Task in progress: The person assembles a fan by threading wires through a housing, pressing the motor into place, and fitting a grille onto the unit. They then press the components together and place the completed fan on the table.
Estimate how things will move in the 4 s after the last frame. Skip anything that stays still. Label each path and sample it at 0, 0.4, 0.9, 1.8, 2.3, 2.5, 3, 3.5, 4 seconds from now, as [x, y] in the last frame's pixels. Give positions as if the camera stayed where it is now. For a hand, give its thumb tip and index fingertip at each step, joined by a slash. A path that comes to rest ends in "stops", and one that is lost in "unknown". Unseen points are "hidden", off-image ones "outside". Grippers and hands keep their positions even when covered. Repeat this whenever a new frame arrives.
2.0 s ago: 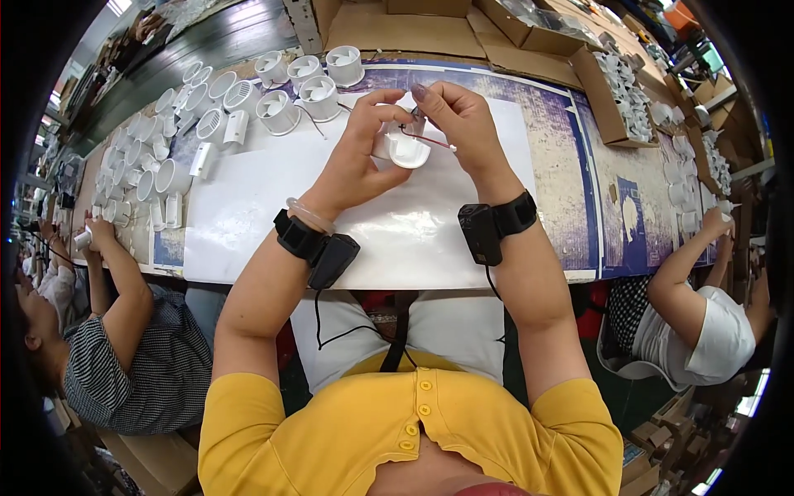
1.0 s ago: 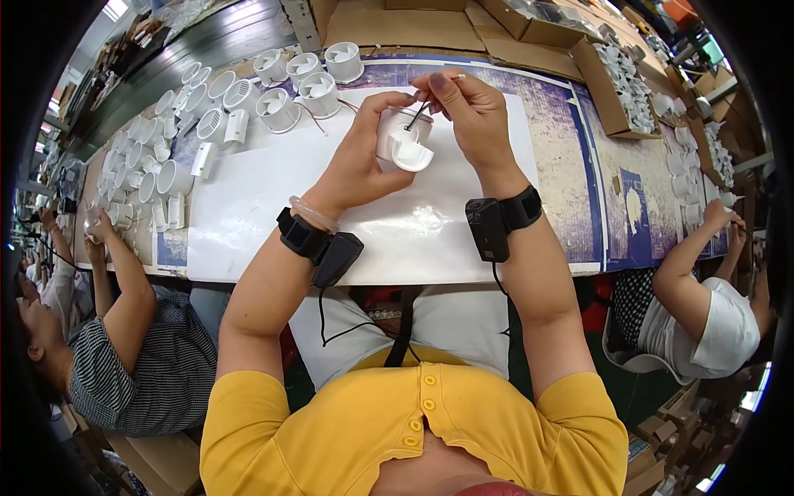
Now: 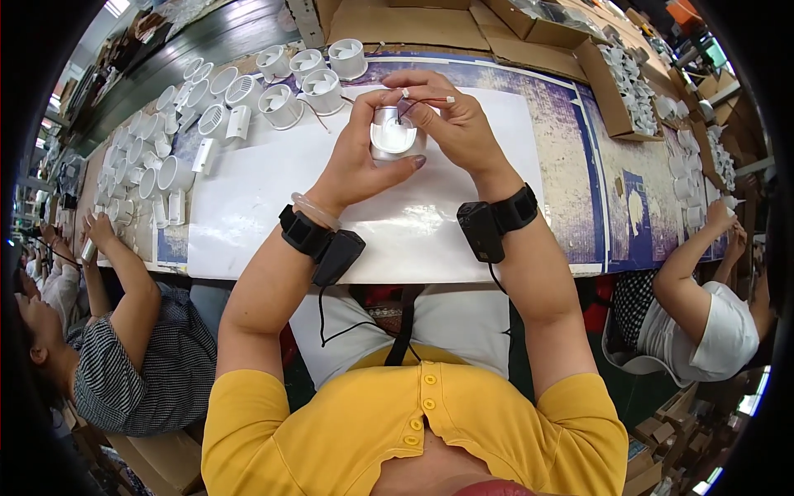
white fan housing with handle and wired motor: [396, 134] [399, 143] [393, 131] [381, 117] [396, 105] [393, 113] [394, 106] [373, 121] [364, 121]
left hand: [421, 163]/[399, 96] [430, 163]/[408, 101] [426, 152]/[403, 98] [423, 135]/[375, 83] [397, 114]/[380, 74] [362, 96]/[378, 74] [381, 108]/[378, 81] [369, 105]/[363, 76] [329, 103]/[355, 76]
right hand: [407, 108]/[391, 97] [403, 102]/[391, 97] [410, 103]/[388, 101] [407, 93]/[388, 80] [420, 87]/[407, 72] [417, 92]/[402, 74] [415, 89]/[402, 72] [382, 117]/[380, 82] [387, 113]/[370, 81]

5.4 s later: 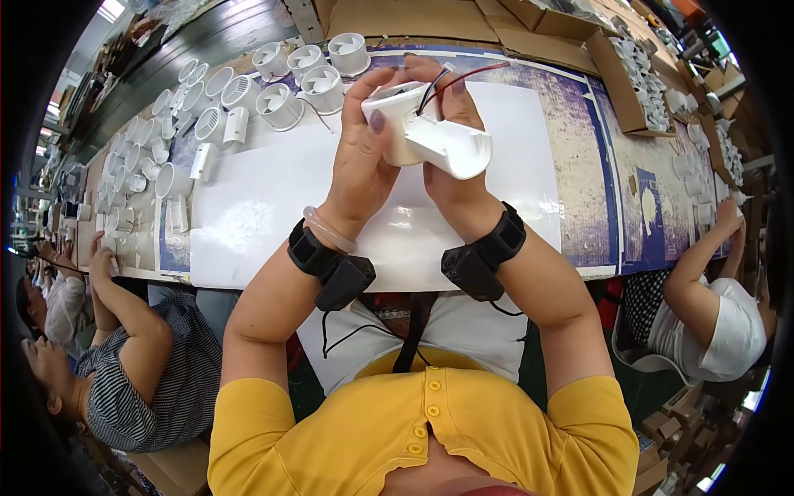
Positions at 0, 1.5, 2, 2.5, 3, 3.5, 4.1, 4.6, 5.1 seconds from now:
white fan housing with handle and wired motor: [409, 125] [394, 104] [375, 117] [416, 110] [410, 109] [405, 113] [446, 81] [387, 116] [371, 120]
left hand: [370, 107]/[385, 71] [402, 129]/[363, 75] [385, 125]/[358, 78] [429, 144]/[397, 84] [416, 139]/[383, 84] [412, 134]/[386, 84] [412, 124]/[351, 65] [400, 115]/[375, 69] [402, 120]/[358, 70]
right hand: [459, 82]/[410, 70] [391, 97]/[416, 53] [397, 96]/[409, 73] [448, 83]/[424, 76] [386, 117]/[410, 70] [408, 97]/[409, 74] [462, 65]/[461, 50] [421, 82]/[395, 78] [417, 89]/[392, 72]

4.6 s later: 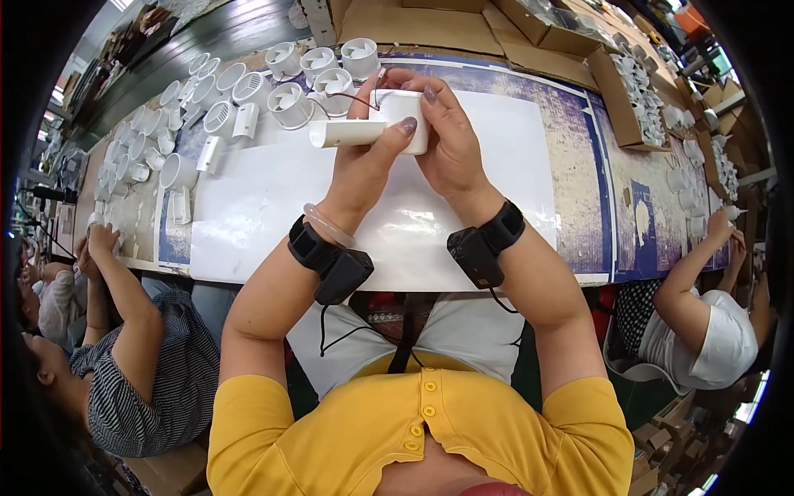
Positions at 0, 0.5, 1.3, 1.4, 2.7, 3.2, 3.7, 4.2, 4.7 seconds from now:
white fan housing with handle and wired motor: [396, 122] [381, 124] [413, 135] [412, 134] [391, 105] [402, 124] [412, 109] [411, 121] [425, 121]
left hand: [409, 121]/[385, 76] [410, 125]/[370, 76] [390, 114]/[400, 88] [391, 116]/[400, 89] [407, 122]/[374, 70] [382, 114]/[387, 84] [423, 144]/[395, 80] [427, 152]/[400, 93] [437, 153]/[411, 87]
right hand: [430, 90]/[406, 85] [426, 97]/[404, 80] [447, 92]/[417, 86] [447, 93]/[418, 86] [427, 107]/[410, 79] [411, 124]/[418, 84] [478, 74]/[454, 63] [397, 119]/[409, 79] [459, 82]/[431, 81]

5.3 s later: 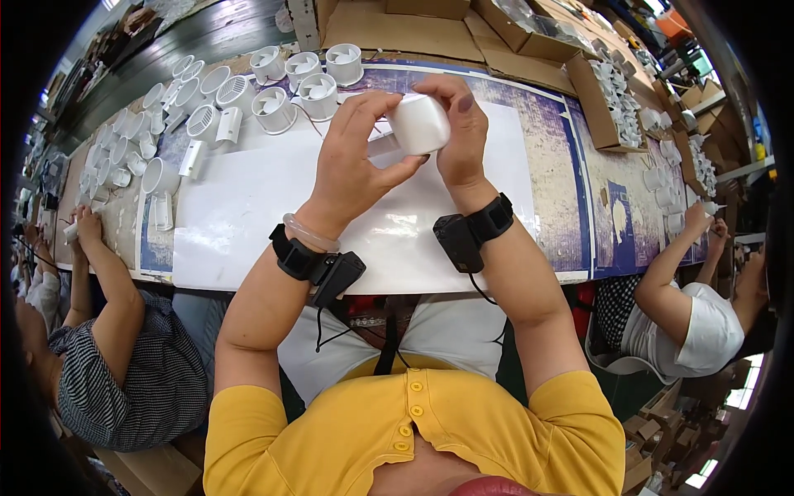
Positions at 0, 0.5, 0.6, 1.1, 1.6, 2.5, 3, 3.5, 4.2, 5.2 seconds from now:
white fan housing with handle and wired motor: [418, 124] [401, 103] [400, 100] [377, 113] [416, 121] [404, 115] [409, 105] [390, 120] [127, 202] [125, 205]
left hand: [416, 154]/[400, 99] [403, 141]/[382, 87] [401, 136]/[377, 79] [417, 135]/[367, 72] [426, 159]/[395, 82] [420, 144]/[392, 91] [423, 154]/[393, 86] [385, 167]/[357, 134] [142, 216]/[123, 214] [207, 155]/[177, 131]
right hand: [474, 84]/[424, 84] [412, 88]/[409, 76] [400, 94]/[408, 68] [421, 91]/[401, 69] [451, 87]/[422, 76] [431, 91]/[422, 76] [427, 89]/[428, 58] [413, 103]/[409, 66] [421, 92]/[411, 69] [390, 113]/[374, 101]

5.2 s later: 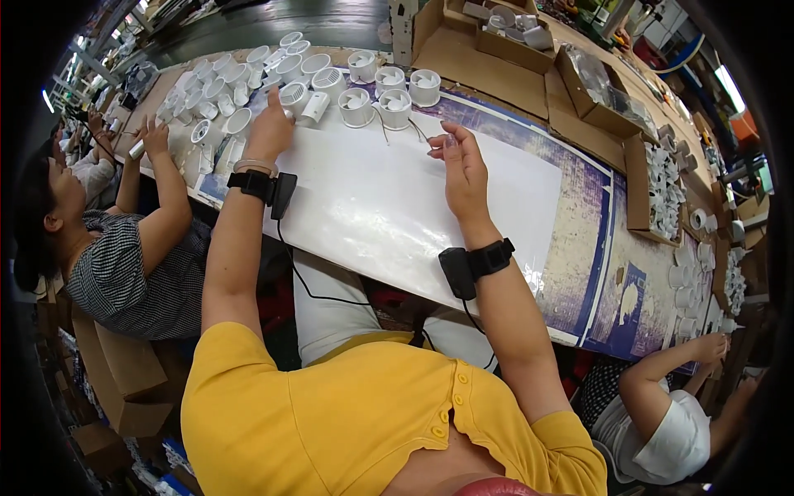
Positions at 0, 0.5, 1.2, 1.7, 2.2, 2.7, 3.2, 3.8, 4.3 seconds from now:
white fan housing with grille and handle: [293, 98] [362, 148] [404, 96] [413, 102] [436, 110] [440, 120] [442, 124] [441, 114] [437, 112]
white cylindrical fan motor with blades and wires: [395, 109] [395, 109] [434, 131] [460, 148] [521, 123] [509, 122] [502, 123] [489, 123] [479, 142]
left hand: [292, 121]/[273, 91] [344, 166]/[358, 122] [371, 121]/[406, 97] [383, 123]/[421, 106] [411, 131]/[436, 113] [413, 136]/[441, 115] [414, 140]/[441, 116] [425, 132]/[438, 115] [425, 128]/[429, 113]
right hand: [449, 140]/[441, 126] [487, 131]/[476, 118] [400, 123]/[408, 98] [450, 164]/[470, 134] [528, 136]/[529, 109] [498, 148]/[528, 108] [495, 150]/[520, 110] [477, 137]/[512, 114] [460, 150]/[496, 124]

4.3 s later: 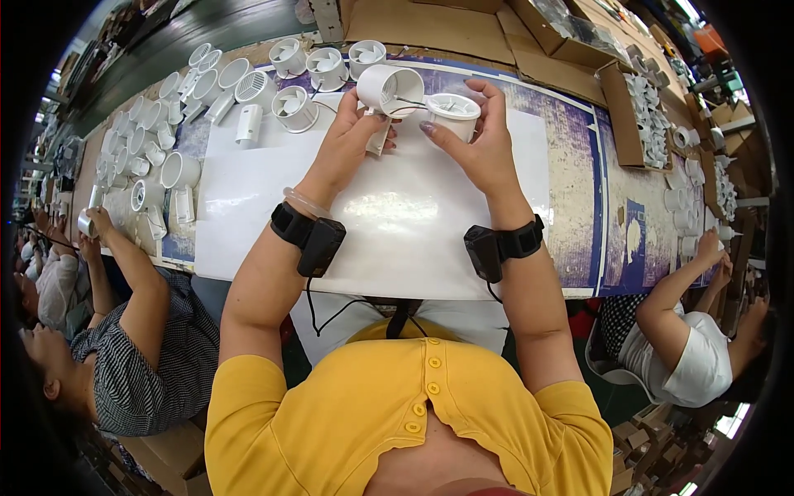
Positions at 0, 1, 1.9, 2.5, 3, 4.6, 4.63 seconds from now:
white fan housing with grille and handle: [390, 91] [407, 107] [408, 104] [409, 104] [414, 112] [388, 107] [390, 107]
white cylindrical fan motor with blades and wires: [452, 118] [443, 153] [442, 150] [440, 160] [445, 160] hidden hidden
left hand: [381, 113]/[379, 91] [393, 132]/[392, 105] [403, 128]/[399, 102] [401, 130]/[399, 100] [399, 140]/[405, 108] [375, 132]/[377, 102] [376, 132]/[378, 101]
right hand: [429, 129]/[462, 87] [422, 133]/[421, 123] [427, 123]/[430, 114] [418, 126]/[421, 117] [425, 130]/[424, 123] [396, 132]/[392, 129] [395, 132]/[391, 129]

